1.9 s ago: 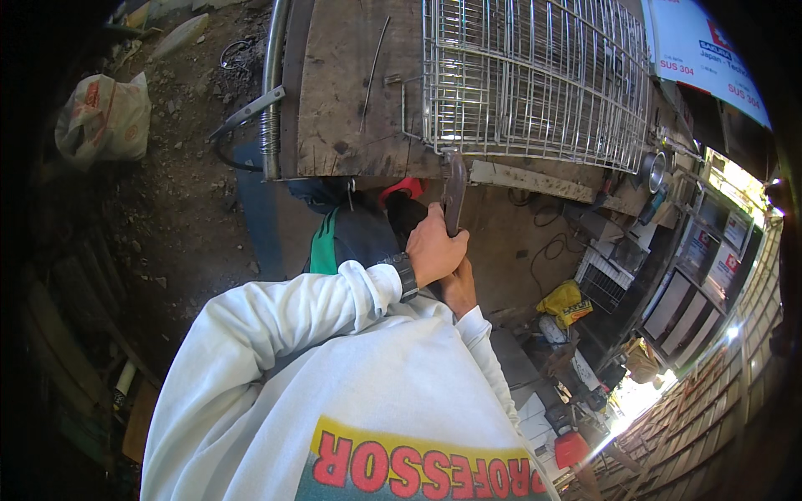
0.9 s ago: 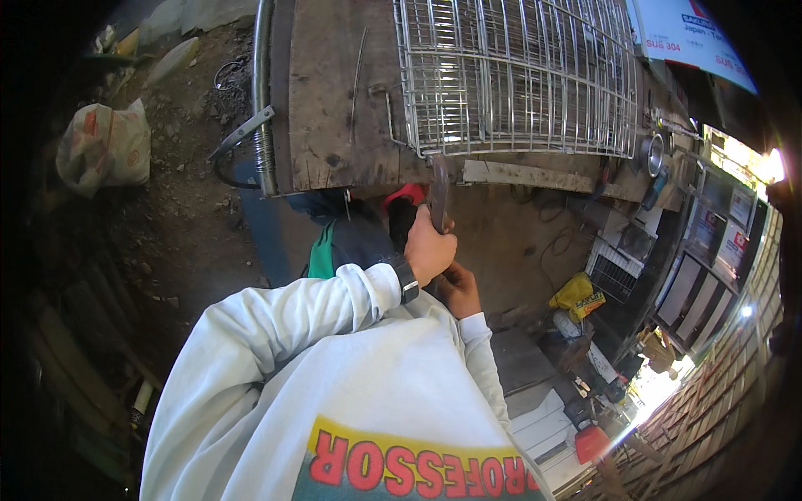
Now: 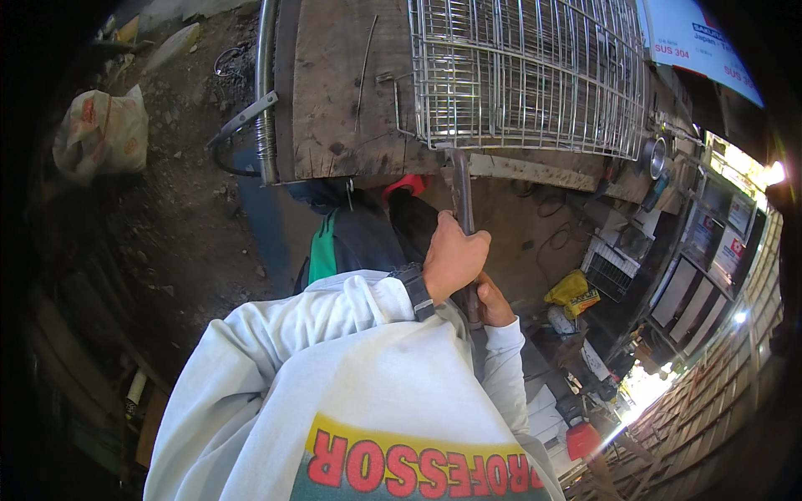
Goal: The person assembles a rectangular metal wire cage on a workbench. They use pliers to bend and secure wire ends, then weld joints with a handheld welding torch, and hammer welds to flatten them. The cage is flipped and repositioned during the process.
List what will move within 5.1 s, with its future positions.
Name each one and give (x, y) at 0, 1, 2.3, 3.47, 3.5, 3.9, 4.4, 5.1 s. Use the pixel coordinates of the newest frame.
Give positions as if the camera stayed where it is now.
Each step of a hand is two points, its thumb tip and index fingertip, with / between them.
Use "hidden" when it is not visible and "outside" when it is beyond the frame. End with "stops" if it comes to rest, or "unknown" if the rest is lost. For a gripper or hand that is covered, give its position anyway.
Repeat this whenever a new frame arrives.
large rusty pliers: (465, 215) (461, 206) (427, 228) (460, 240) stops
left hand: (479, 234)/(456, 223) (481, 225)/(456, 220) (435, 227)/(429, 208) (484, 260)/(460, 239) (484, 259)/(458, 238) (488, 258)/(458, 241) stops
right hand: (478, 285)/(455, 256) (460, 278)/(456, 255) (424, 281)/(425, 258) (436, 299)/(445, 249) (435, 297)/(444, 251) (440, 291)/(443, 261) (440, 284)/(442, 261) (442, 282)/(448, 254)

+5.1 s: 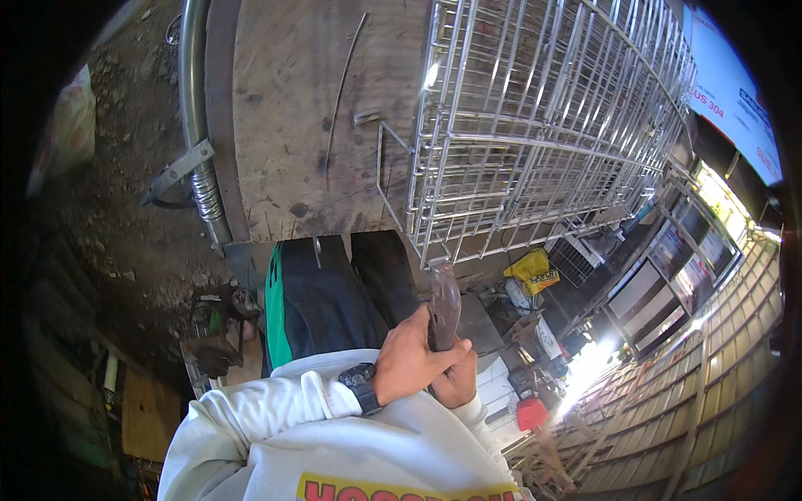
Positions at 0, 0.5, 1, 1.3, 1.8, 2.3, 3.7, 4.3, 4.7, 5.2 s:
steel wire cage: (545, 128) (545, 128) (545, 128) (545, 128) (607, 115) (581, 76) (610, 111) (609, 118) (608, 113) (563, 134)
large rusty pliers: (444, 319) (391, 280) (381, 270) (434, 307) (566, 294) (598, 220) (607, 165) stops
red and black welding torch: hidden (603, 204) (603, 204) (603, 204) (603, 204) (603, 204) (603, 204) (588, 172) (591, 178) (592, 254)
left hand: (466, 344)/(443, 321) (420, 301)/(419, 294) (406, 270)/(410, 264) (461, 326)/(462, 313) (574, 241)/(570, 216) (554, 207)/(539, 197) (539, 206)/(529, 203) (551, 213)/(546, 203) (594, 199)/(557, 166) (545, 210)/(530, 191)
right hand: (422, 360)/(428, 324) (404, 327)/(395, 308) (395, 295)/(395, 282) (444, 338)/(442, 299) (559, 307)/(554, 287) (594, 230)/(600, 222) (608, 195)/(602, 195) (573, 181)/(589, 177) (577, 182)/(584, 177) (590, 264)/(588, 240)

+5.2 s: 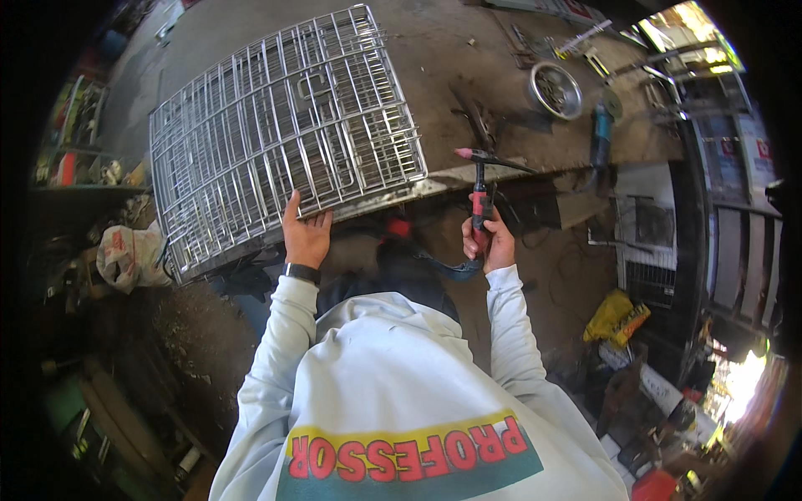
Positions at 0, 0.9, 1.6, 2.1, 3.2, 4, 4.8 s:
red and black welding torch: (480, 207) (476, 277) (457, 243) hidden (466, 110) (439, 114) (439, 114)
thin tungsten electrode rod: hidden hidden hidden hidden hidden (540, 149) (617, 209)
left hand: (292, 194)/(304, 191) (327, 253)/(339, 251) (433, 239)/(436, 241) (517, 73)/(496, 69) (266, 163)/(271, 170) (541, 139)/(532, 138) (591, 145)/(575, 113)
right hand: (489, 221)/(474, 199) (489, 283)/(469, 276) (456, 278)/(448, 258) (468, 124)/(458, 129) (474, 102)/(456, 115) (547, 157)/(537, 144) (620, 216)/(616, 213)

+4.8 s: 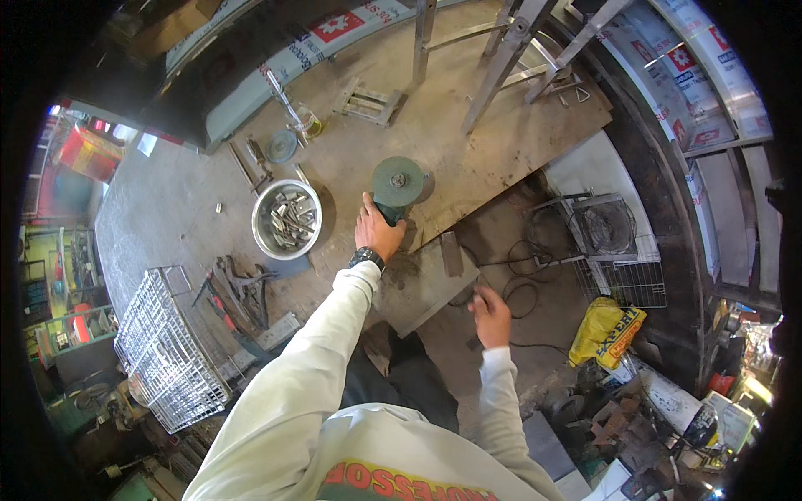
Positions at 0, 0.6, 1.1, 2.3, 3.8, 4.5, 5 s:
red and black welding torch: (219, 307) (219, 307) (219, 307) (219, 307) (219, 307) (231, 280) (212, 332)
thin tungsten electrode rod: (475, 287) (426, 201) (427, 199) (431, 195) (335, 325) (231, 429) (227, 415)
teal angle grinder: (386, 210) (387, 219) (388, 219) (388, 219) (377, 232) stops
left hand: (403, 222)/(363, 194) (406, 221)/(372, 204) (406, 221)/(372, 203) (406, 219)/(373, 201) (324, 332)/(335, 321) (235, 438)/(240, 432) (243, 437)/(250, 431)
right hand: (477, 299)/(475, 291) (438, 215)/(432, 202) (437, 215)/(432, 202) (438, 207)/(437, 201) (338, 328)/(345, 317) (220, 268)/(229, 275) (204, 316)/(205, 316)

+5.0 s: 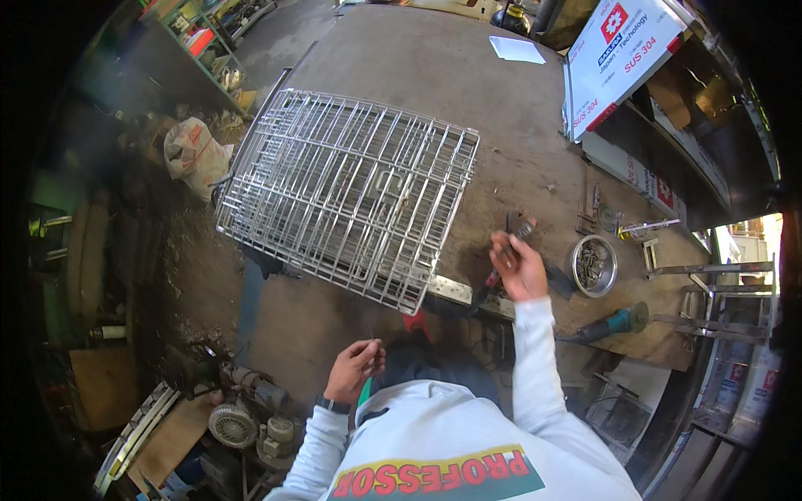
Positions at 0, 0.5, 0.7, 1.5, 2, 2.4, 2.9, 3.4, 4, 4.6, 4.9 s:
red and black welding torch: (501, 257) (526, 386) (544, 402) (544, 391) (534, 387) (527, 381) (524, 380) (517, 379) (514, 386) (507, 394) (505, 389)
thin tungsten electrode rod: (413, 322) (471, 316) (515, 361) (520, 368) (511, 361) (503, 355) (502, 355) (496, 351) (490, 358) (481, 367) (480, 361)
left hand: (369, 346)/(376, 345) (476, 337)/(479, 325) (497, 342)/(501, 329) (502, 356)/(506, 345) (495, 346)/(499, 336) (488, 340)/(488, 330) (487, 341)/(490, 329) (481, 340)/(483, 331) (477, 346)/(479, 337) (472, 356)/(473, 346) (470, 349)/(473, 339)
right hand: (510, 240)/(497, 236) (533, 407)/(536, 403) (548, 416)/(557, 410) (547, 404)/(555, 398) (539, 399)/(548, 392) (534, 395)/(542, 387) (528, 397)/(536, 387) (518, 398)/(523, 389) (518, 402)/(522, 393) (513, 409)/(518, 400) (512, 403)/(519, 395)

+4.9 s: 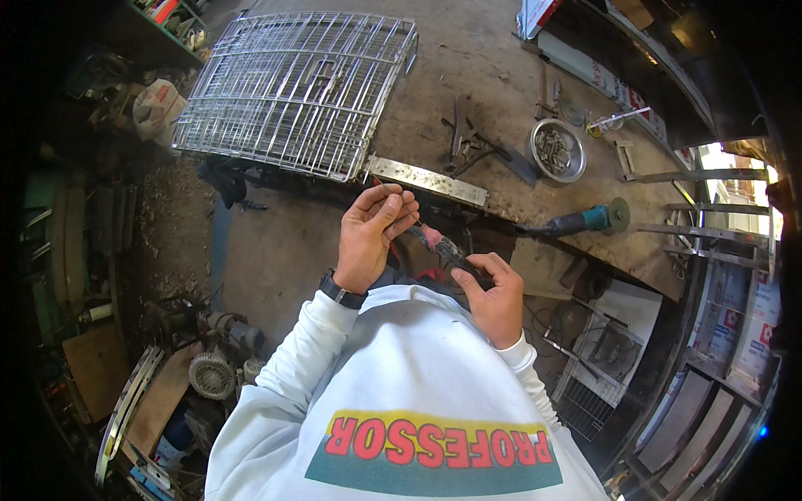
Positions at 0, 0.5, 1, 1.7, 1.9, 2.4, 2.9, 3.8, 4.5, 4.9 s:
red and black welding torch: (445, 249) (439, 247) (453, 236) (464, 243) (462, 247) (458, 252) (455, 257) (451, 268) (450, 276) (461, 275)
thin tungsten electrode rod: (409, 214) (412, 203) (418, 187) (416, 199) (411, 202) (428, 234) (423, 242) (424, 249) (425, 257) hidden
left hand: (393, 197)/(397, 188) (398, 188)/(406, 181) (414, 184)/(417, 179) (371, 176)/(381, 167) (373, 179)/(380, 173) (419, 234)/(420, 228) (417, 241)/(423, 227) (416, 253)/(421, 242) (419, 258)/(423, 250) (452, 291)/(463, 266)
right hand: (459, 273)/(467, 264) (450, 274)/(448, 272) (463, 261)/(473, 252) (478, 270)/(489, 260) (476, 273)/(486, 263) (475, 277)/(483, 264) (472, 281)/(479, 266) (469, 295)/(476, 280) (470, 288)/(471, 295) (487, 280)/(481, 300)

